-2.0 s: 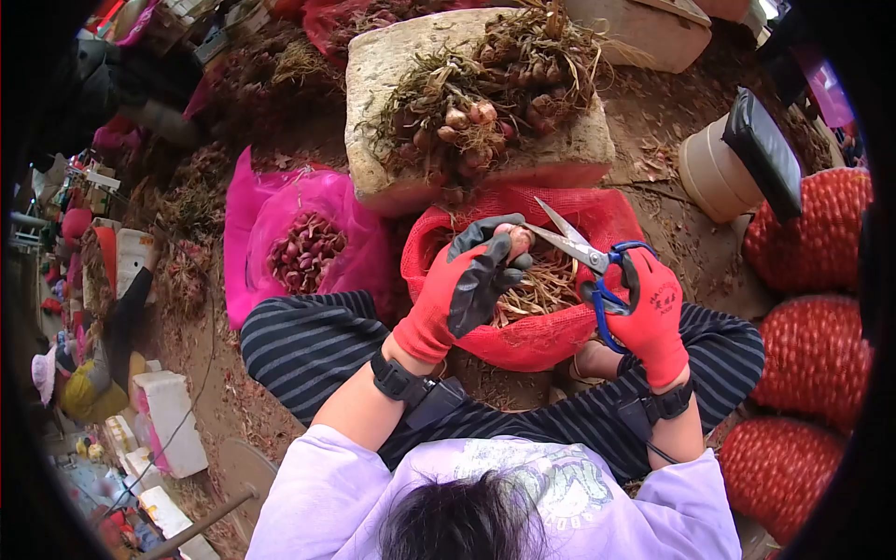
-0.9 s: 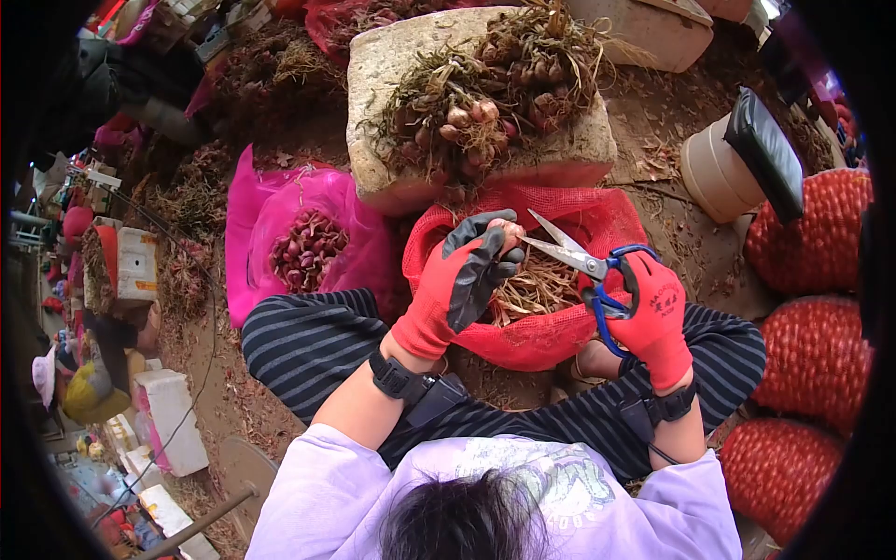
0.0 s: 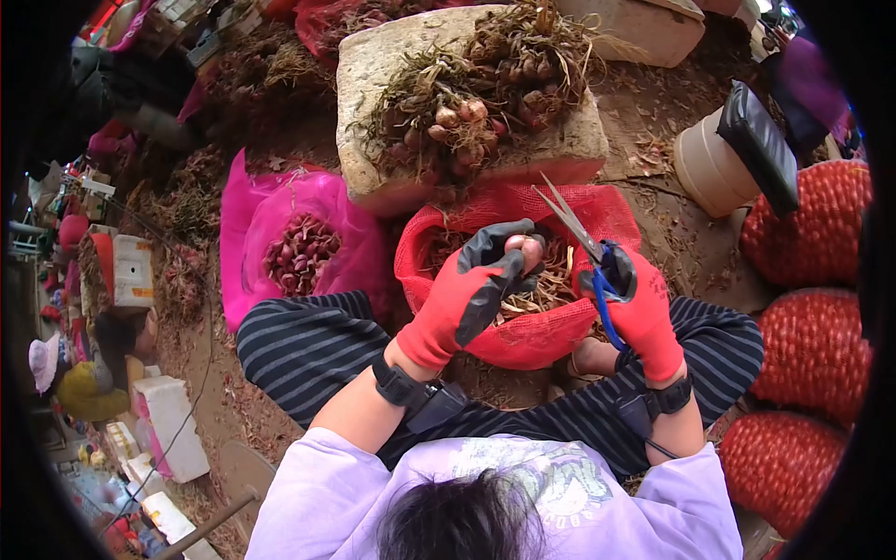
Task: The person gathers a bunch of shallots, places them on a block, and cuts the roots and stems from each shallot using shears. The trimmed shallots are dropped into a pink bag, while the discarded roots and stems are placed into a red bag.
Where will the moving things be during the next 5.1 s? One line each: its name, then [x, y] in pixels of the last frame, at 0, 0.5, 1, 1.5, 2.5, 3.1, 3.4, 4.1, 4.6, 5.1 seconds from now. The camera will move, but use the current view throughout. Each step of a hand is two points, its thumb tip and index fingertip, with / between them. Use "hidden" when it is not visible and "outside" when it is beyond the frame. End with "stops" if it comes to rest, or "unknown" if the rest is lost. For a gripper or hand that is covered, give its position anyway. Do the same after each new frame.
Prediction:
blue-handled shears: [594, 252] [589, 256] [585, 261] [591, 257] [599, 260] [613, 245] [601, 257] [643, 256] [670, 150] [671, 158]
single pale pink shallot: [524, 252] [493, 228] [496, 231] [500, 233] hidden hidden hidden hidden hidden hidden
bunch of shallots with dry stems: [437, 119] [437, 119] [437, 119] [437, 119] [437, 119] [437, 119] [437, 119] [437, 119] [439, 101] [448, 110]
left hand: [514, 249]/[523, 225] [487, 231]/[497, 207] [481, 230]/[495, 208] [494, 227]/[503, 207] [413, 188]/[418, 188] [238, 147]/[251, 135] [475, 274]/[489, 264] [448, 174]/[454, 165] [460, 117]/[424, 102] [415, 108]/[409, 115]

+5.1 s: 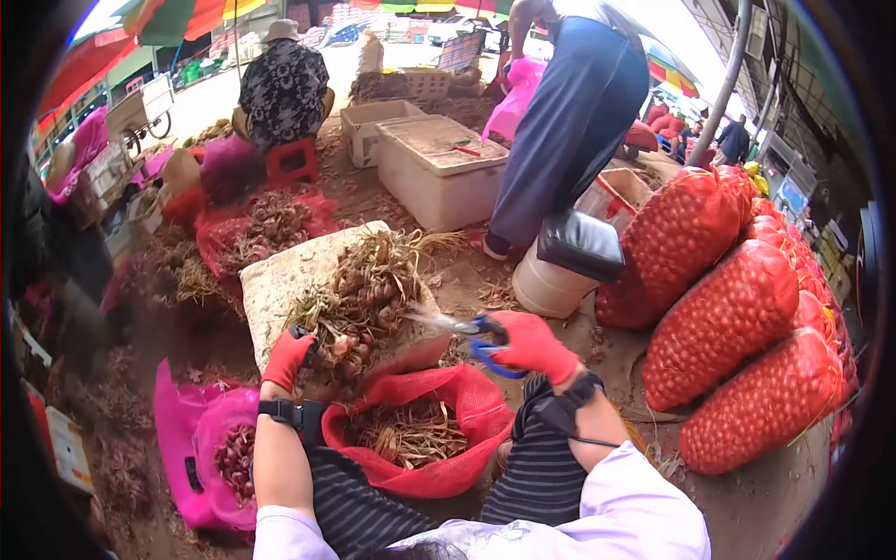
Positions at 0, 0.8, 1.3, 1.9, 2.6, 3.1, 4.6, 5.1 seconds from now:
blue-handled shears: [469, 328] [754, 482] [478, 305] [380, 320] [338, 321] [381, 354] [394, 355] [421, 353]
bunch of shallots with dry stems: [333, 333] [335, 337] [324, 343] [335, 348] [320, 343] [316, 350] [331, 347] [336, 341]
left hand: [311, 335]/[307, 340] [312, 331]/[309, 332] [317, 339]/[301, 337] [325, 369]/[312, 337] [307, 339]/[304, 334] [291, 384]/[288, 370] [303, 371]/[308, 363] [380, 386]/[390, 375]
right hand: [483, 352]/[485, 323] [751, 514]/[748, 492] [454, 316]/[434, 293] [378, 327]/[373, 340] [334, 337]/[331, 319] [386, 367]/[379, 367] [394, 373]/[394, 383] [409, 375]/[410, 370]

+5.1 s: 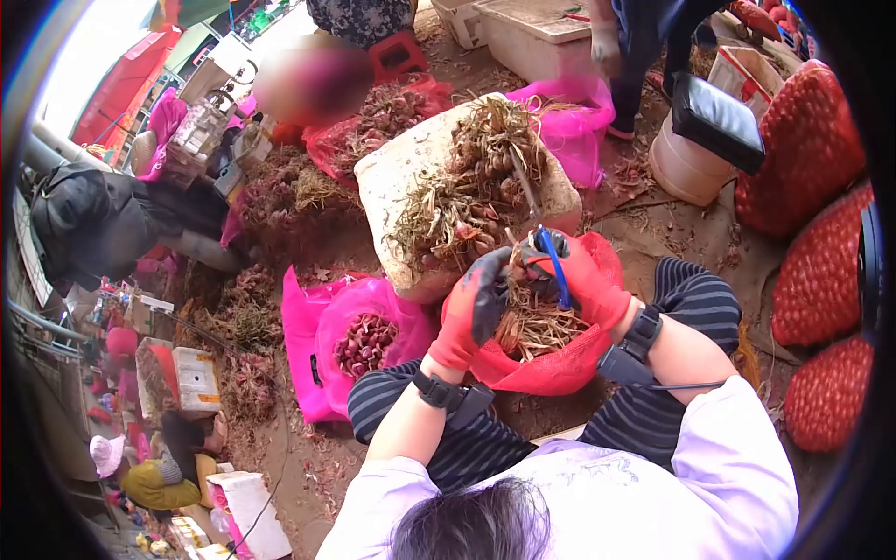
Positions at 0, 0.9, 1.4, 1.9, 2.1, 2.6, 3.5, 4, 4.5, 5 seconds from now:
blue-handled shears: [540, 230] [547, 229] [539, 232] [556, 222] [544, 258] [552, 271] [558, 296] stops
double-bulb shallot: [515, 259] [532, 277] [519, 270] [489, 256] [456, 250] [473, 275] [477, 267] [484, 275] stops
left hand: [493, 267]/[507, 255] [521, 280]/[522, 265] [516, 264]/[534, 254] [466, 249]/[491, 239] [430, 248]/[451, 242] [451, 256]/[478, 261] [468, 280]/[477, 261] [491, 280]/[481, 257] [475, 275]/[472, 254] [472, 275]/[473, 255]
right hand: [526, 255]/[528, 249] [540, 254]/[534, 260] [531, 272]/[535, 248] [548, 244]/[546, 242] [547, 287]/[562, 258] [569, 290]/[574, 262] [559, 320]/[569, 308] [562, 317]/[577, 309] [558, 324]/[570, 313] [559, 322]/[572, 305]

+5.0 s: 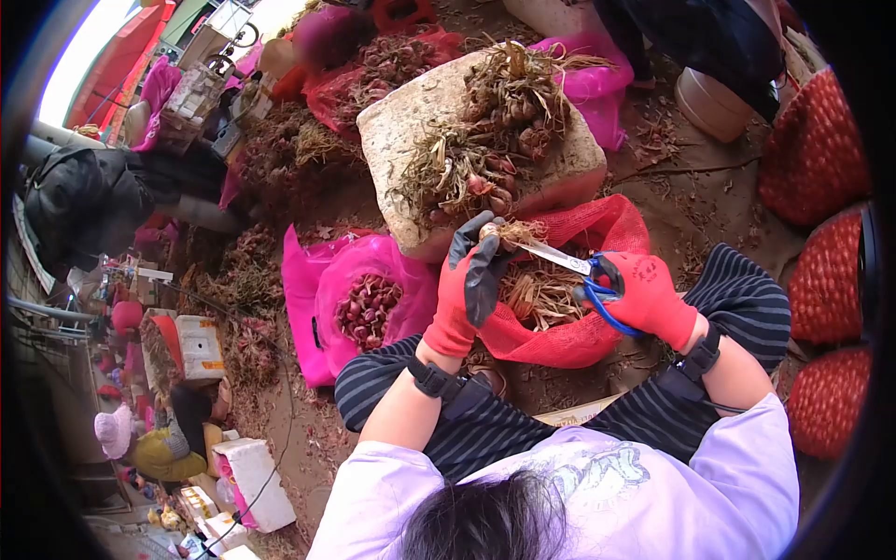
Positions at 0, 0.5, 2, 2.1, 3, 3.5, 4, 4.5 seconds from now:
blue-handled shears: [584, 267] [589, 269] [597, 260] [600, 226] [564, 240] [593, 236] [585, 213] [597, 200]
double-bulb shallot: [494, 235] [505, 250] [519, 255] [526, 255] [546, 272] [513, 246] [553, 265] [554, 244]
left hand: [488, 236]/[490, 212] [498, 248]/[503, 227] [519, 260]/[515, 229] [531, 267]/[532, 244] [545, 287]/[541, 249] [497, 237]/[515, 233] [539, 262]/[540, 274] [527, 233]/[533, 234]
right hand: [586, 296]/[601, 276] [599, 291]/[608, 271] [606, 285]/[614, 268] [586, 280]/[590, 251] [565, 279]/[565, 249] [589, 267]/[591, 254] [568, 263]/[562, 238] [585, 245]/[569, 233]

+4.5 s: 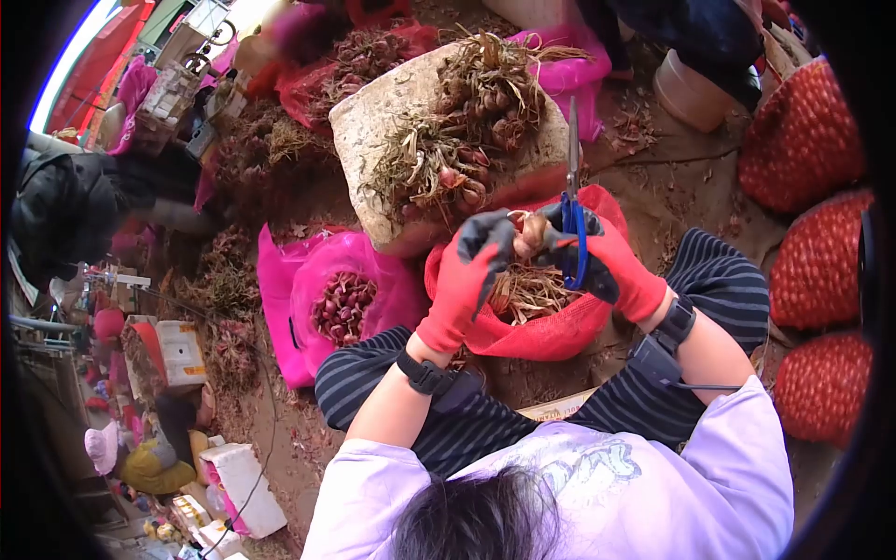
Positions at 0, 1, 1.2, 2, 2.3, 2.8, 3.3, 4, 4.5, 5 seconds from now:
blue-handled shears: [573, 189] [539, 202] [561, 183] [593, 151] [560, 190] [560, 203] [537, 215] [536, 184] [593, 150] [559, 179]
double-bulb shallot: [529, 235] [539, 227] [541, 226] [556, 196] [535, 221] [536, 230] [523, 227] [500, 223] [542, 195] [509, 220]
left hand: [501, 225]/[507, 225] [520, 261]/[524, 241] [535, 269]/[536, 260] [514, 252]/[514, 250] [534, 254]/[519, 215] [570, 306]/[565, 298] [442, 313]/[422, 271] [493, 252]/[481, 217] [520, 239]/[517, 227] [483, 217]/[499, 208]
right hand: [561, 235]/[544, 224] [546, 249]/[547, 232] [556, 232]/[551, 209] [575, 207]/[571, 172] [550, 238]/[547, 196] [557, 229]/[545, 210] [535, 244]/[523, 219] [520, 232]/[510, 206] [580, 200]/[558, 170] [535, 232]/[529, 199]

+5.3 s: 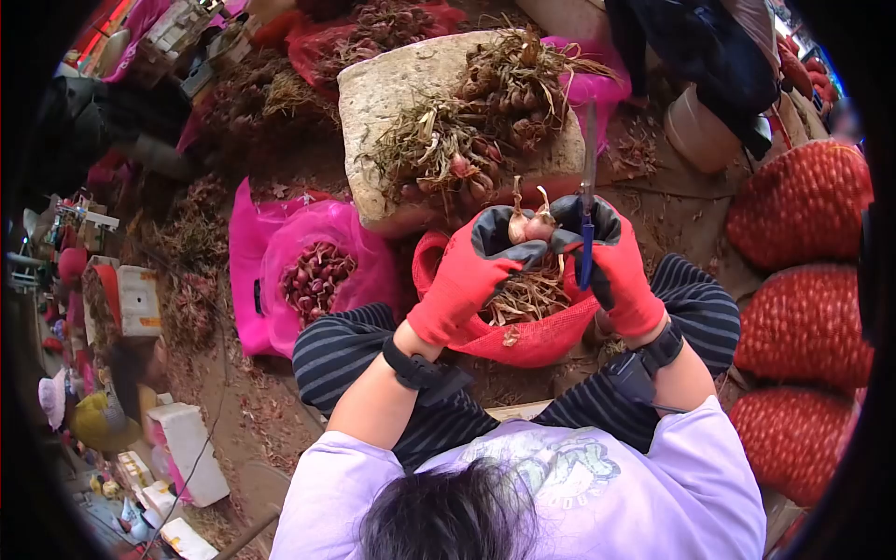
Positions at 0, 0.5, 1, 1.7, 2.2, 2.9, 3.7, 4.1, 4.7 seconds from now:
blue-handled shears: [587, 200] [643, 168] [571, 199] [583, 191] [562, 189] [586, 191] [615, 164] [627, 147] [583, 161]
double-bulb shallot: [531, 227] [537, 228] [539, 232] [523, 205] [542, 217] [537, 217] [554, 177] [564, 171] [543, 212]
left hand: [534, 248]/[532, 223] [530, 240]/[541, 225] [541, 251]/[533, 221] [502, 211]/[520, 200] [532, 235]/[511, 207] [521, 231]/[517, 216] [540, 193]/[530, 166] [540, 187]/[546, 164] [510, 184]/[519, 164]
right hand: [564, 243]/[560, 212] [621, 202]/[604, 181] [564, 232]/[574, 205] [566, 231]/[565, 209] [550, 232]/[565, 204] [557, 231]/[561, 198] [574, 199]/[577, 175] [622, 182]/[595, 161] [571, 204]/[547, 189]

